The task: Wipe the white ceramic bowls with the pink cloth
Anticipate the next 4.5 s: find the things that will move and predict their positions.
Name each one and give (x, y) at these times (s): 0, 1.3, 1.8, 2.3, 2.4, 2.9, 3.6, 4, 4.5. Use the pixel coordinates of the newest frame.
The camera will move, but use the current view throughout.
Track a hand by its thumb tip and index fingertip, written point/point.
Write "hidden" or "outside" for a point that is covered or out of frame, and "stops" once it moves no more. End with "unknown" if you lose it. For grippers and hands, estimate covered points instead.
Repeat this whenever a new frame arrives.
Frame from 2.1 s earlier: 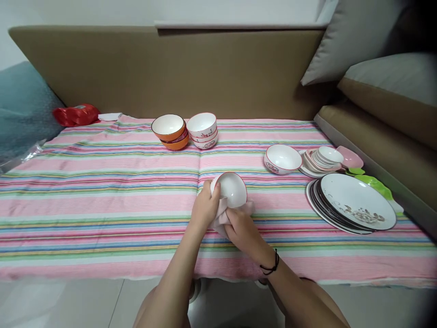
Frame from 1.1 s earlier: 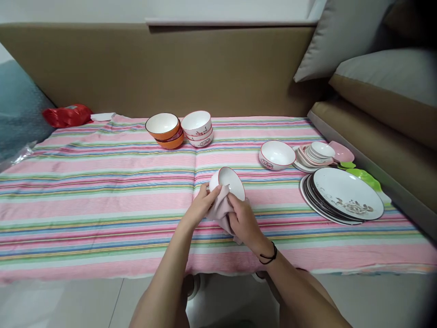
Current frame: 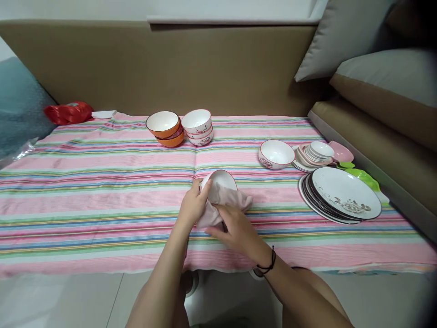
left hand: (210, 180)/(210, 184) (208, 180)/(211, 182) (209, 181)/(204, 178) (225, 194)/(209, 178) (224, 193)/(206, 180) (224, 189)/(206, 176) (215, 180)/(211, 172) (216, 180)/(215, 179) (212, 177)/(209, 179)
right hand: (206, 229)/(209, 205) (217, 214)/(210, 199) (220, 214)/(212, 200) (223, 213)/(222, 219) (223, 214)/(217, 215) (224, 206)/(221, 210) (224, 213)/(219, 214) (229, 211)/(218, 202) (222, 211)/(216, 207)

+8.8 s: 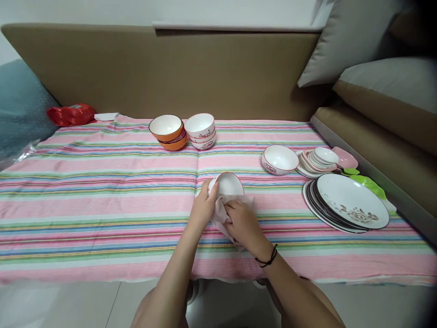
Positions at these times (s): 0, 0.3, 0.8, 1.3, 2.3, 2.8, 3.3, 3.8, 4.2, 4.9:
left hand: (217, 182)/(217, 179) (216, 182)/(217, 179) (216, 182)/(217, 178) (216, 182)/(217, 179) (215, 182)/(217, 179) (215, 181)/(218, 179) (216, 181)/(215, 180) (222, 185)/(212, 182) (220, 184)/(208, 180) (223, 184)/(224, 186)
right hand: (224, 215)/(219, 214) (217, 218)/(214, 213) (221, 218)/(215, 213) (226, 216)/(220, 218) (223, 216)/(217, 216) (226, 219)/(219, 217) (228, 213)/(221, 205) (232, 214)/(233, 219) (232, 211)/(225, 210) (230, 219)/(222, 202)

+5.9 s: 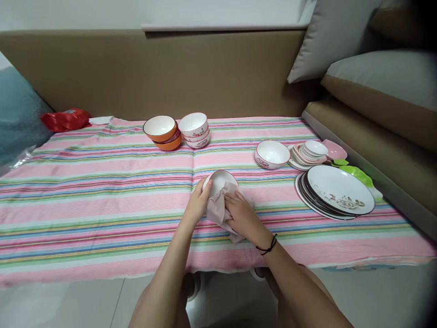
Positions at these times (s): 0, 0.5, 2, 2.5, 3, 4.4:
left hand: (211, 180)/(215, 178) (211, 180)/(216, 180) (206, 181)/(204, 186) (213, 188)/(209, 188) (217, 195)/(212, 189) (213, 187)/(208, 179)
right hand: (226, 214)/(216, 204) (225, 213)/(215, 203) (221, 218)/(211, 214) (222, 214)/(218, 213) stops

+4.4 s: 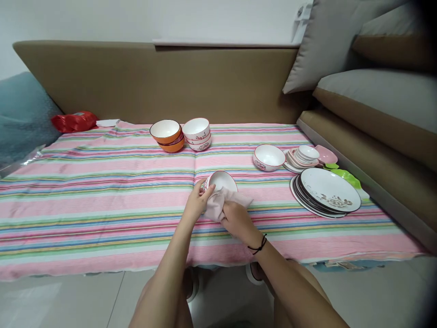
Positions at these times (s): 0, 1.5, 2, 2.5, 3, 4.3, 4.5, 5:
pink cloth: (219, 204) (222, 206) (222, 199) (223, 196) (234, 200) (218, 200) (216, 200) (222, 200)
right hand: (222, 213)/(217, 212) (224, 211)/(216, 213) (215, 210)/(214, 209) (209, 207)/(207, 188) (205, 210)/(209, 181) (213, 207)/(206, 199) (216, 206)/(211, 192) (220, 212)/(216, 197)

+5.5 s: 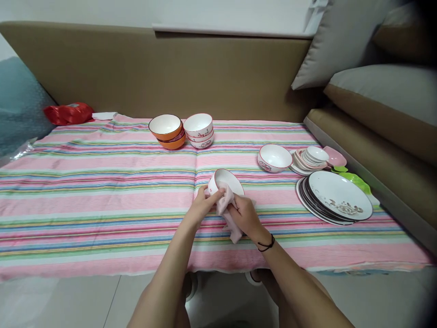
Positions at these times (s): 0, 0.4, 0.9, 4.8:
left hand: (224, 187)/(215, 185) (217, 181)/(210, 183) (224, 186)/(218, 186) (169, 171)/(190, 178)
right hand: (228, 201)/(226, 208) (232, 207)/(227, 203) (229, 210)/(223, 202) (221, 204)/(221, 199)

